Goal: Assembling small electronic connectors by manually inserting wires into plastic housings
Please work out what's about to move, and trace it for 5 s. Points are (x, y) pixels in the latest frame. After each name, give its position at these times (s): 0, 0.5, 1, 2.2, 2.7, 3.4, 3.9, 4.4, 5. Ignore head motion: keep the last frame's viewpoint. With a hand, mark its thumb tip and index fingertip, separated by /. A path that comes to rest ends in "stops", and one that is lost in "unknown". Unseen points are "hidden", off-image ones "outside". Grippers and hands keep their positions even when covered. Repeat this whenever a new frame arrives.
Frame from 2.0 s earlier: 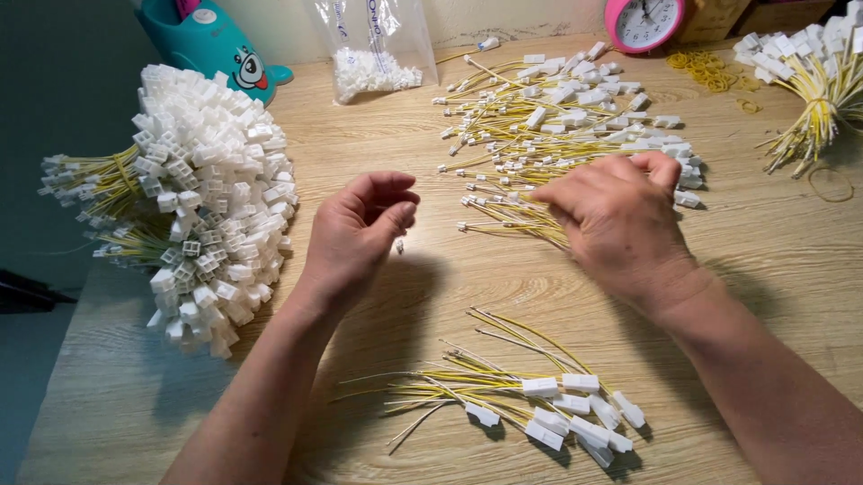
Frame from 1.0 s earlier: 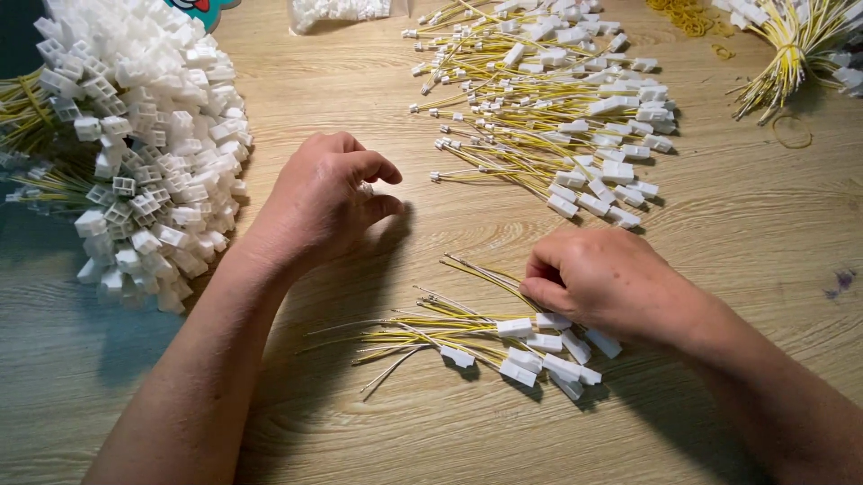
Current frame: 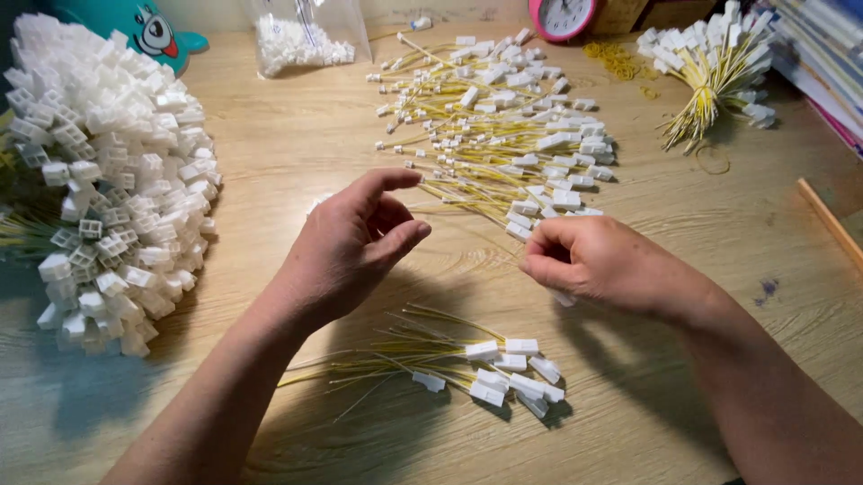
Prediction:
yellow and white wire pair with white plug: (507, 251) (417, 207) (424, 188) (438, 212) (438, 207) (442, 227) (450, 214) stops
left hand: (422, 229)/(420, 188) (395, 177)/(400, 189) (372, 173)/(375, 163) (412, 205)/(406, 187) (421, 211)/(418, 187) (342, 206)/(343, 196) (372, 182)/(380, 174) (411, 208)/(417, 189) (413, 214)/(415, 198)
right hand: (525, 268)/(536, 276) (426, 216)/(439, 218) (460, 200)/(448, 165) (443, 207)/(444, 219) (446, 202)/(454, 217) (441, 224)/(439, 222) (449, 210)/(447, 213) (452, 212)/(453, 221) (454, 213)/(456, 222)

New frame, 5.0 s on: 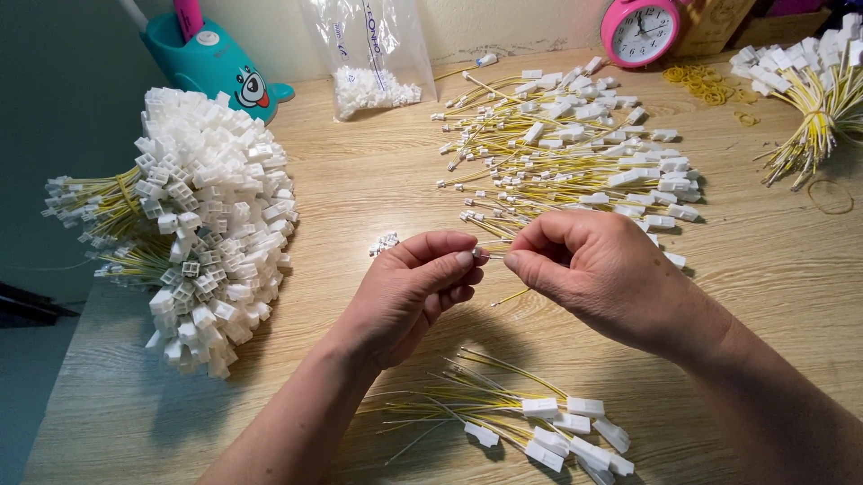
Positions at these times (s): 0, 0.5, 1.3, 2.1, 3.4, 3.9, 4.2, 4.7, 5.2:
yellow and white wire pair with white plug: (508, 264) (507, 260) (510, 272) (497, 265) (505, 251) (504, 255) (508, 257) (500, 262) (536, 222)
tiny white connector housing: (479, 252) (478, 255) (486, 266) (475, 255) (479, 254) (480, 258) (486, 261) (488, 263) (461, 216)
left hand: (469, 260)/(471, 244) (473, 263)/(474, 245) (481, 275)/(485, 245) (467, 261)/(475, 247) (469, 261)/(471, 245) (472, 265)/(475, 249) (476, 269)/(476, 256) (478, 271)/(477, 258) (391, 213)/(396, 198)
right hand: (510, 263)/(513, 271) (510, 261)/(514, 275) (511, 268)/(525, 288) (506, 265)/(506, 273) (509, 254)/(520, 263) (511, 259)/(524, 265) (513, 262)/(529, 274) (506, 263)/(517, 271) (541, 212)/(543, 204)

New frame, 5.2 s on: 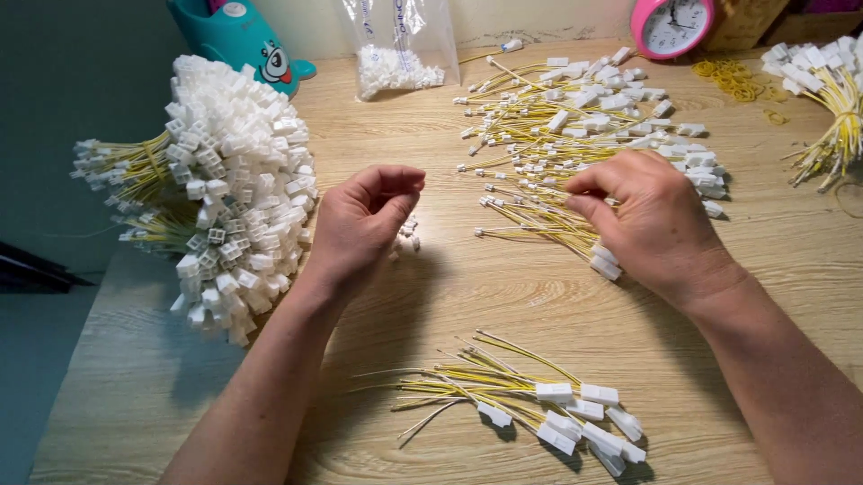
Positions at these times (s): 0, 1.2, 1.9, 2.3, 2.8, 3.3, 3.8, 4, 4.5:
yellow and white wire pair with white plug: hidden (550, 321) (558, 277) (569, 264) (522, 263) (511, 244) (525, 255) (525, 260) (534, 251)
yellow and white wire pair with white plug: hidden (524, 364) (533, 333) (531, 359) stops
left hand: (415, 194)/(422, 179) (450, 233)/(454, 228) (536, 332)/(537, 331) (502, 269)/(509, 268) (490, 222)/(489, 234) (449, 193)/(454, 206) (487, 222)/(491, 235) (513, 242)/(517, 254) (507, 243)/(511, 243)
right hand: (567, 200)/(569, 192) (554, 315)/(578, 330) (544, 270)/(537, 257) (554, 239)/(546, 229) (525, 275)/(519, 264) (540, 282)/(535, 277) (534, 269)/(536, 279) (520, 257)/(526, 268) (543, 251)/(544, 258)

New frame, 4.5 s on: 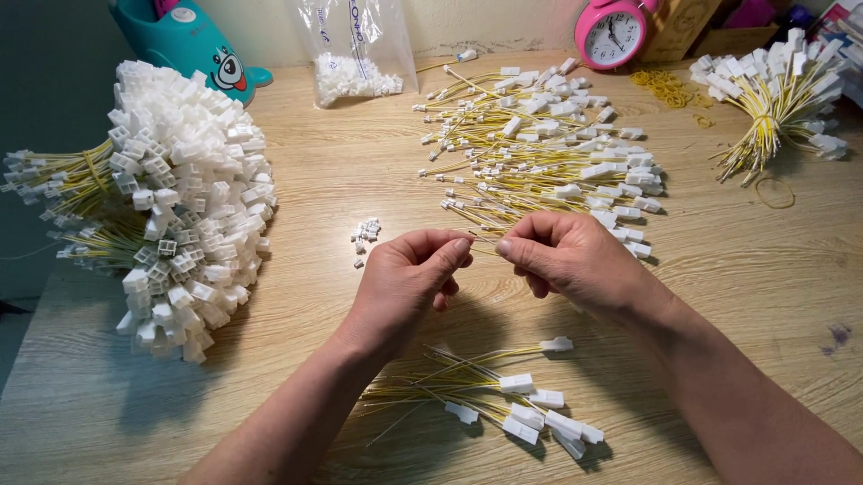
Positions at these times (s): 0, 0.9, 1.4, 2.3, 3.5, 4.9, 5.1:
yellow and white wire pair with white plug: (494, 248) (491, 257) (490, 259) (489, 271) (497, 258) stops
tiny white connector housing: hidden hidden hidden (452, 245) (468, 249) (477, 254) (456, 241)
left hand: (467, 241)/(471, 241) (462, 239)/(468, 243) (467, 241)/(473, 244) (449, 237)/(460, 226) (463, 252)/(465, 223) (478, 256)/(480, 247) (456, 244)/(459, 236)
right hand: (502, 247)/(503, 254) (500, 260)/(501, 261) (494, 261)/(499, 265) (495, 266)/(492, 273) (499, 253)/(502, 262) (505, 259)/(504, 258) (509, 255)/(507, 257)

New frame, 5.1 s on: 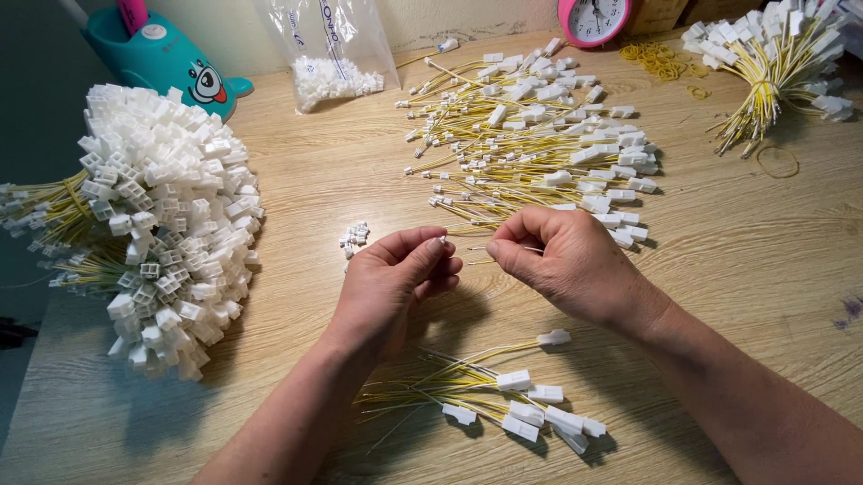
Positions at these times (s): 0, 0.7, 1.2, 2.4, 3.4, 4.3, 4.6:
tiny white connector housing: (442, 240) (460, 249) (461, 251) (465, 252) (453, 246) (462, 251) (460, 251)
left hand: (442, 243)/(445, 234) (452, 250)/(465, 246) (454, 252)/(466, 247) (460, 252)/(466, 248) (445, 243)/(456, 244) (454, 254)/(466, 248) (453, 254)/(463, 252)

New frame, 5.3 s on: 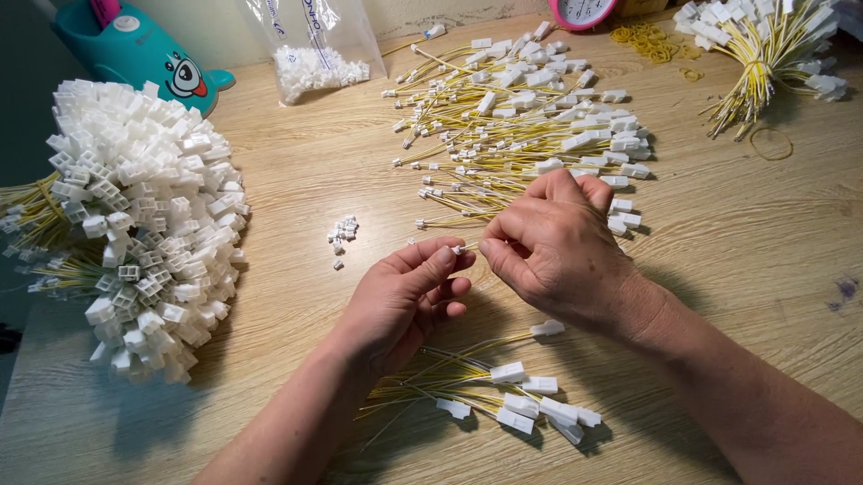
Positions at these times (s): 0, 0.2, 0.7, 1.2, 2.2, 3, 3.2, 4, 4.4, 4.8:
yellow and white wire pair with white plug: (477, 247) (475, 249) (472, 238) (492, 213) hidden hidden hidden hidden hidden hidden
yellow and white wire pair with white plug: (488, 342) (488, 342) (488, 342) (488, 342) (495, 251) (484, 236) (487, 237) (493, 255) (479, 263) (486, 263)
tiny white connector housing: (457, 249) (457, 250) (452, 239) (416, 224) hidden hidden hidden hidden hidden hidden
left hand: (451, 254)/(462, 246) (453, 253)/(465, 247) (443, 241)/(454, 231) (382, 237)/(385, 220) (421, 242)/(431, 236) (434, 234)/(439, 224) (431, 230)/(441, 231) (445, 239)/(445, 258) (468, 256)/(473, 261) (464, 252)/(468, 260)
right hand: (481, 241)/(492, 254) (479, 246)/(493, 259) (468, 243)/(476, 243) (516, 198)/(513, 193) (582, 265)/(591, 246) (553, 273)/(561, 255) (555, 273)/(565, 256) (547, 272)/(538, 247) (479, 263)/(477, 267) (489, 266)/(489, 270)

